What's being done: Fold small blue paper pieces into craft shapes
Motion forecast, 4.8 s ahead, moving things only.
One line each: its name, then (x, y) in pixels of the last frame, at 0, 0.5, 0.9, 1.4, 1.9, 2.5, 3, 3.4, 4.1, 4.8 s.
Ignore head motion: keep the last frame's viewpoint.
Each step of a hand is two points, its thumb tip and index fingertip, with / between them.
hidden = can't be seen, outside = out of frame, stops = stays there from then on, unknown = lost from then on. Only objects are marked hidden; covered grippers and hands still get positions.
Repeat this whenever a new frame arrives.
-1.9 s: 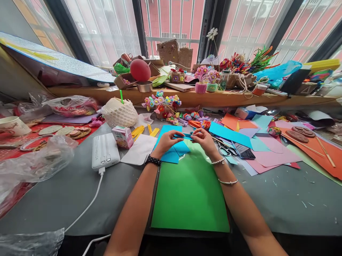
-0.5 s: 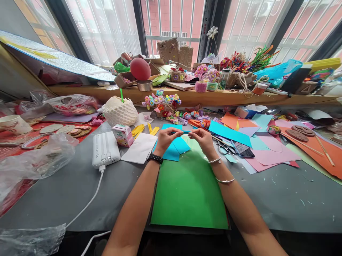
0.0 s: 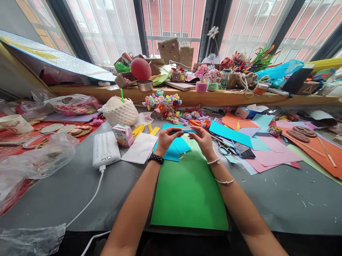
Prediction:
right hand: (190, 134)/(190, 128) (191, 133)/(191, 131) (189, 135)/(189, 134) (190, 135)/(189, 135) (190, 136)/(194, 136) (191, 134)/(193, 133) (191, 134)/(193, 130) (194, 133)/(194, 132) (194, 133)/(195, 133) (192, 134)/(192, 134)

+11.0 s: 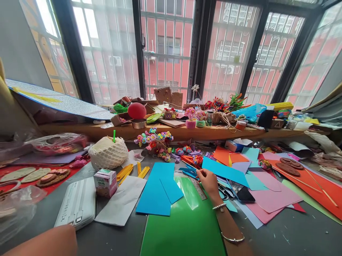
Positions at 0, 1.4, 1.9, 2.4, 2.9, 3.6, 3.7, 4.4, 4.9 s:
small blue paper rectangle: (172, 190) (172, 190) (172, 190) (172, 190) (172, 190) (172, 190) (169, 189) (176, 173) (177, 176)
right hand: (197, 169)/(196, 175) (198, 168)/(198, 174) (199, 168)/(198, 176) (198, 169)/(197, 176) (199, 169)/(199, 171) (173, 194)/(180, 190) (175, 189)/(181, 188) (181, 177)/(181, 178) (182, 177)/(181, 167)

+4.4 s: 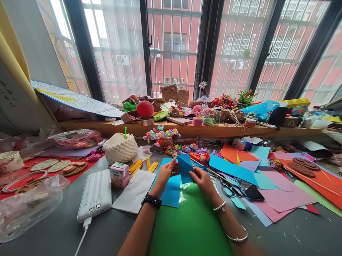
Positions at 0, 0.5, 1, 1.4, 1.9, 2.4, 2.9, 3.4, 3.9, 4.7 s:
small blue paper rectangle: (185, 168) (186, 171) (184, 169) (184, 172) (190, 182) (192, 182) (191, 183) (191, 182) (186, 174) (186, 173)
left hand: (179, 161)/(181, 165) (184, 166)/(182, 172) (184, 164)/(184, 174) (181, 162)/(183, 170) (194, 174)/(190, 184) (196, 176)/(192, 179) (194, 176)/(193, 181) (194, 174)/(192, 178) (187, 167)/(186, 171) (186, 166)/(185, 171)
right hand: (189, 172)/(189, 173) (190, 172)/(188, 163) (189, 177)/(183, 163) (184, 181)/(181, 166) (194, 168)/(192, 173) (195, 168)/(192, 173) (194, 168)/(193, 173) (194, 168)/(193, 172) (188, 173)/(189, 181) (186, 176)/(188, 180)

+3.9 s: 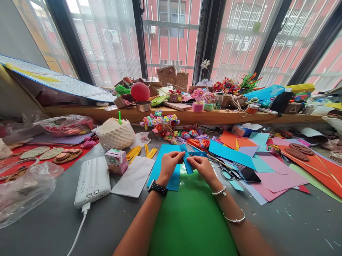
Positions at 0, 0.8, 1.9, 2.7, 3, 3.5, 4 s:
small blue paper rectangle: (186, 160) (186, 159) (191, 165) (192, 168) (193, 169) (191, 165) (192, 162)
right hand: (188, 159)/(189, 166) (186, 162)/(187, 166) (193, 156)/(191, 157) (193, 156)/(192, 158) (192, 157)/(192, 159) stops

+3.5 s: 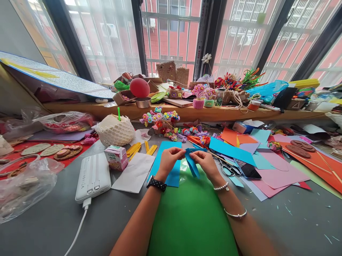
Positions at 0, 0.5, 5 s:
small blue paper rectangle: (191, 161) (192, 159) (172, 145)
left hand: (186, 151)/(185, 153) (189, 154)/(187, 157) (176, 145)/(177, 150)

